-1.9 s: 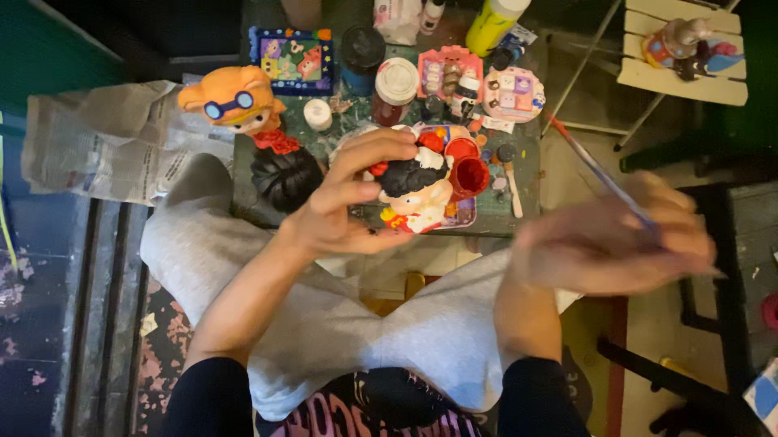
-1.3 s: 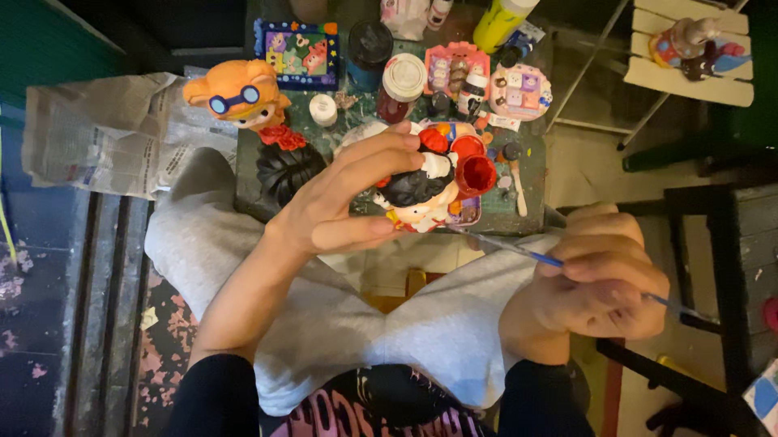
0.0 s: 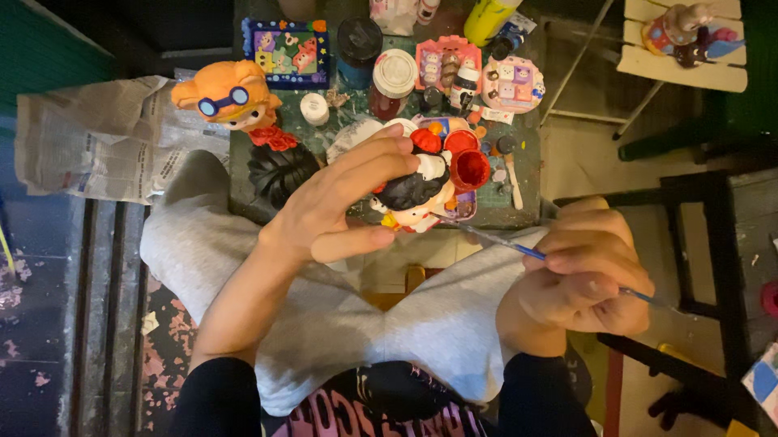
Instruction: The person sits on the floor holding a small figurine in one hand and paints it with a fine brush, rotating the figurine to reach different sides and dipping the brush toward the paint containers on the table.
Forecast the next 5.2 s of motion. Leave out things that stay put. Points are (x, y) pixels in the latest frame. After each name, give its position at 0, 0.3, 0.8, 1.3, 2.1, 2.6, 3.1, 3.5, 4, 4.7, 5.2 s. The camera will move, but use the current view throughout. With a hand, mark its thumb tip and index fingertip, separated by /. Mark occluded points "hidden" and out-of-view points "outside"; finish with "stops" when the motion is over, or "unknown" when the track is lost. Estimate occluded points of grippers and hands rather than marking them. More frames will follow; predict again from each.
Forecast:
fine blue-handled paintbrush: (553, 260) (569, 260) (572, 266) (569, 279) (556, 291) (553, 292) (555, 292) (557, 288) (557, 287) (548, 296) (554, 277)
left hand: (388, 238)/(407, 163) (386, 242)/(406, 166) (378, 241)/(399, 163) (377, 242)/(399, 164) (420, 228)/(378, 209) (419, 228)/(369, 201) (419, 227)/(371, 202) (418, 225)/(374, 209) (413, 225)/(375, 213) (388, 233)/(399, 159) (396, 231)/(406, 157)
right hand: (603, 288)/(558, 259) (620, 281)/(568, 256) (623, 291)/(574, 263) (631, 317)/(580, 276) (594, 337)/(572, 279) (594, 341)/(558, 281) (586, 329)/(560, 281) (587, 321)/(549, 278) (589, 323)/(549, 273) (562, 345)/(549, 286) (567, 314)/(539, 260)

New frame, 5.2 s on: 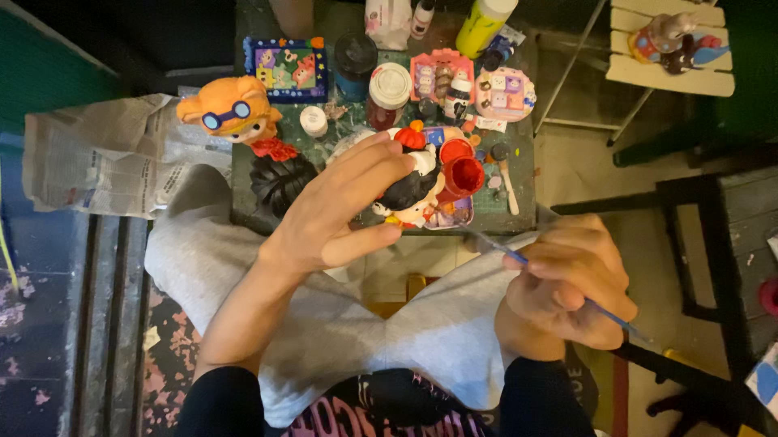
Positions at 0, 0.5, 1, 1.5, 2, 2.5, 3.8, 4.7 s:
small black-haired figurine in red and white: (410, 187) (394, 188) (398, 188) (401, 188) stops
fine blue-handled paintbrush: (547, 274) (564, 260) (522, 264) (516, 244) (514, 247) (496, 266) (501, 256) (491, 275)
left hand: (394, 236)/(402, 164) (404, 219)/(376, 219) (411, 214)/(371, 218) (408, 217)/(377, 218) (396, 228)/(395, 171) (405, 224)/(398, 200) (405, 217)/(395, 208) (408, 222)/(389, 208)
right hand: (559, 309)/(533, 260) (625, 289)/(581, 256) (549, 284)/(523, 253) (537, 250)/(513, 236) (525, 259)/(509, 238) (505, 276)/(492, 246) (509, 260)/(505, 247) (486, 287)/(484, 255)

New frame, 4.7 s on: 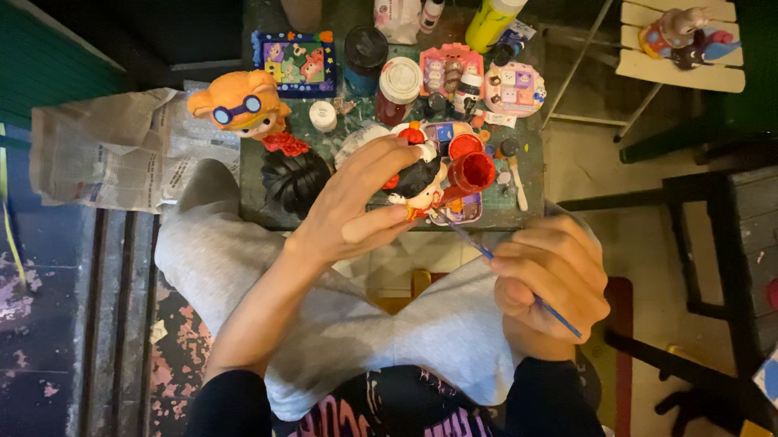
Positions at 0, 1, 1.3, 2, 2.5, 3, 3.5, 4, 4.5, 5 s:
fine blue-handled paintbrush: (507, 271) (498, 277) (486, 269) (487, 269) (495, 269) (547, 207) (545, 189) (552, 198) (560, 220) (543, 227)
left hand: (419, 217)/(404, 203) (422, 206)/(421, 199) (422, 202)/(420, 197) (422, 203)/(420, 195) (422, 202)/(423, 196) (423, 222)/(423, 156) stops
right hand: (504, 282)/(499, 251) (488, 297)/(499, 264) (463, 287)/(484, 258) (466, 282)/(486, 257) (482, 273)/(493, 254) (589, 191)/(558, 205) (578, 172)/(544, 188) (590, 181)/(557, 193) (599, 214)/(565, 214) (575, 221)/(549, 223)

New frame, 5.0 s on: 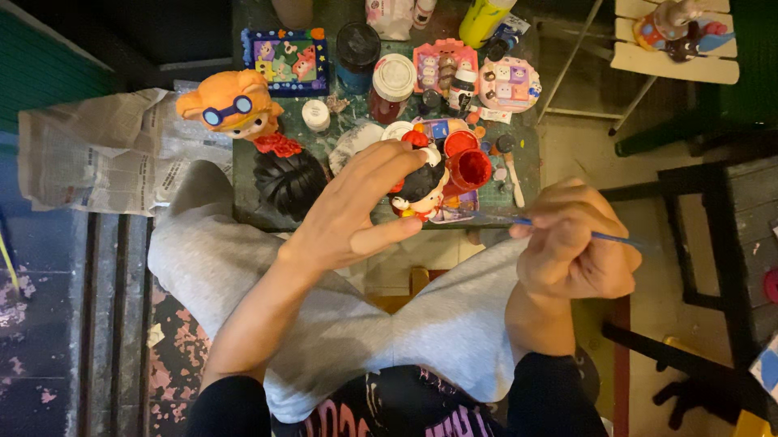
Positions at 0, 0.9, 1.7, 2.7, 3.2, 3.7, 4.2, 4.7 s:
fine blue-handled paintbrush: (541, 226) (488, 279) (486, 276) (492, 279) (496, 281) (543, 276) (537, 266) (547, 259)
left hand: (419, 230)/(417, 157) (416, 208)/(422, 197) (415, 210)/(431, 199) (416, 212)/(433, 198) (419, 214)/(434, 201) (407, 239)/(403, 161) stops
right hand: (573, 219)/(547, 221) (464, 292)/(483, 262) (462, 291)/(483, 263) (473, 290)/(488, 262) (481, 278)/(490, 258) (568, 299)/(536, 266) (564, 287)/(533, 257) (569, 282)/(539, 251)

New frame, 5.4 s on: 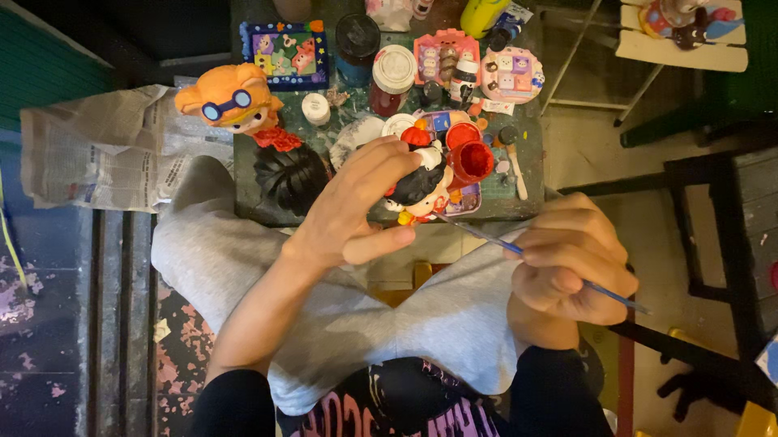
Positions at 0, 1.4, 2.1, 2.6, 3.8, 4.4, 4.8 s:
fine blue-handled paintbrush: (541, 261) (563, 239) (553, 229) (588, 251) (519, 291) (564, 296) (529, 283)
left hand: (413, 237)/(411, 160) (426, 227)/(403, 221) (430, 228)/(406, 223) (429, 225)/(391, 222) (433, 227)/(392, 219) (431, 231)/(390, 204) (435, 224)/(392, 212)
right hand: (562, 290)/(538, 250) (590, 253)/(552, 231) (593, 233)/(554, 223) (639, 274)/(584, 249) (526, 317)/(515, 271) (564, 312)/(553, 273) (536, 301)/(521, 255)

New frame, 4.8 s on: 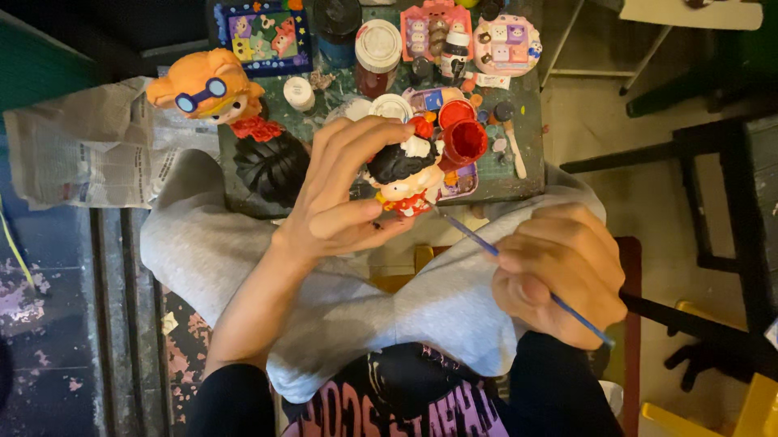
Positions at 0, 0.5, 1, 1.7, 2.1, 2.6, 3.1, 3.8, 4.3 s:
small black-haired figurine in red and white: (405, 171) (393, 169) (393, 185) (400, 196) (398, 194) stops
fine blue-handled paintbrush: (520, 272) (600, 188) (500, 156) (483, 165) (520, 165) (554, 254) (508, 253) stops
left hand: (425, 210)/(372, 203) (404, 202)/(373, 183) (399, 225)/(377, 194) (397, 242)/(395, 195) (397, 240)/(392, 197) (409, 220)/(378, 207) (402, 220)/(379, 214) (397, 226)/(381, 220) (399, 227)/(386, 220)
right hand: (526, 292)/(513, 241) (624, 187)/(599, 185) (494, 147)/(494, 151) (475, 162)/(478, 155) (529, 159)/(526, 178) (592, 266)/(570, 253) (539, 280)/(517, 253) (542, 270)/(517, 249) (532, 272)/(511, 252)

